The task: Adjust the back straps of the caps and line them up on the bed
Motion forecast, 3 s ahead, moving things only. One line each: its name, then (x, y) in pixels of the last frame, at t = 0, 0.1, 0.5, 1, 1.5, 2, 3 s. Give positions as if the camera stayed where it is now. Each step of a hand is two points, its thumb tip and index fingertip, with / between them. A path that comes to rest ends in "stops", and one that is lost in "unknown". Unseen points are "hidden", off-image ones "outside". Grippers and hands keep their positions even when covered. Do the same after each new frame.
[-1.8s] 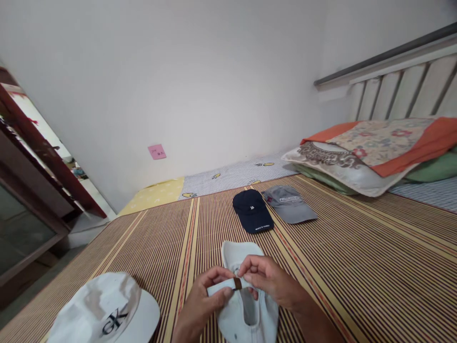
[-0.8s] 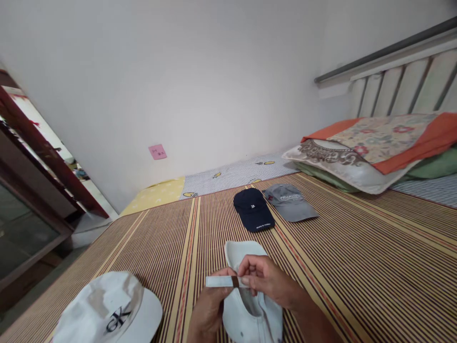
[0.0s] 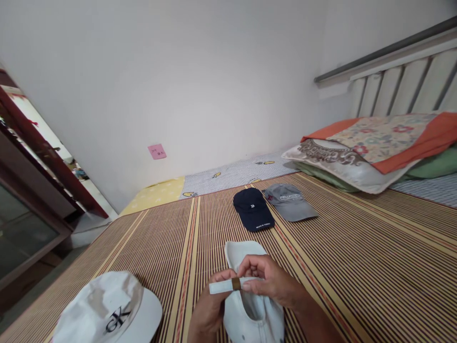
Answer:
left hand: (237, 284)/(235, 288) (239, 285)/(236, 288) (240, 285)/(239, 288) (230, 281)/(237, 279) (234, 284)/(229, 281) (232, 277)/(230, 282) (239, 281)/(237, 294)
right hand: (241, 290)/(239, 279) (242, 293)/(238, 278) (241, 296)/(238, 279) (243, 289)/(237, 277) (244, 292)/(235, 279) (247, 293)/(234, 282) (254, 280)/(249, 274)

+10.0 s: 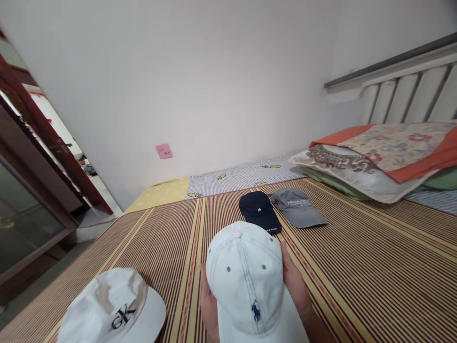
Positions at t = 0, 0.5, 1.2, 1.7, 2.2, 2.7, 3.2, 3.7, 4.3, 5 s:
white cap with polo logo: (248, 283) (245, 282) (243, 280) (264, 269) (295, 256) (268, 242) (203, 227) (219, 211) (220, 219) (220, 219)
right hand: (278, 239)/(255, 239) (279, 239)/(250, 239) (266, 239)/(250, 238) (291, 231)/(276, 225) (336, 224)/(316, 217) (319, 225)/(286, 226) (240, 279)/(249, 287) (244, 278)/(246, 284) (246, 278)/(247, 284) (255, 279)/(255, 285)

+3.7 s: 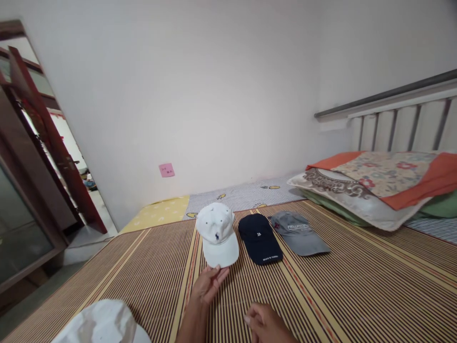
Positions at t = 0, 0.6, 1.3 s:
left hand: (221, 266)/(217, 252) (221, 265)/(221, 263) (251, 272)/(250, 271)
right hand: (244, 316)/(247, 324) (246, 316)/(247, 324) (256, 317)/(255, 325)

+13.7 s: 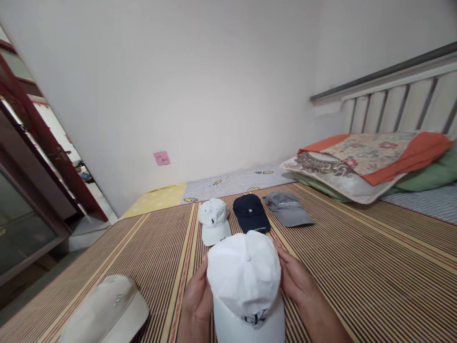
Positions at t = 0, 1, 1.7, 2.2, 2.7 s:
white cap with CK logo: (245, 287) (252, 280) (243, 281) (242, 268) (248, 282)
left hand: (209, 255)/(220, 251) (220, 257)/(233, 255) (207, 255)/(213, 243) (206, 252)/(208, 248) (216, 268)/(214, 274)
right hand: (268, 239)/(262, 236) (263, 244)/(249, 245) (264, 243)/(260, 239) (262, 249)/(260, 237) (265, 262)/(265, 262)

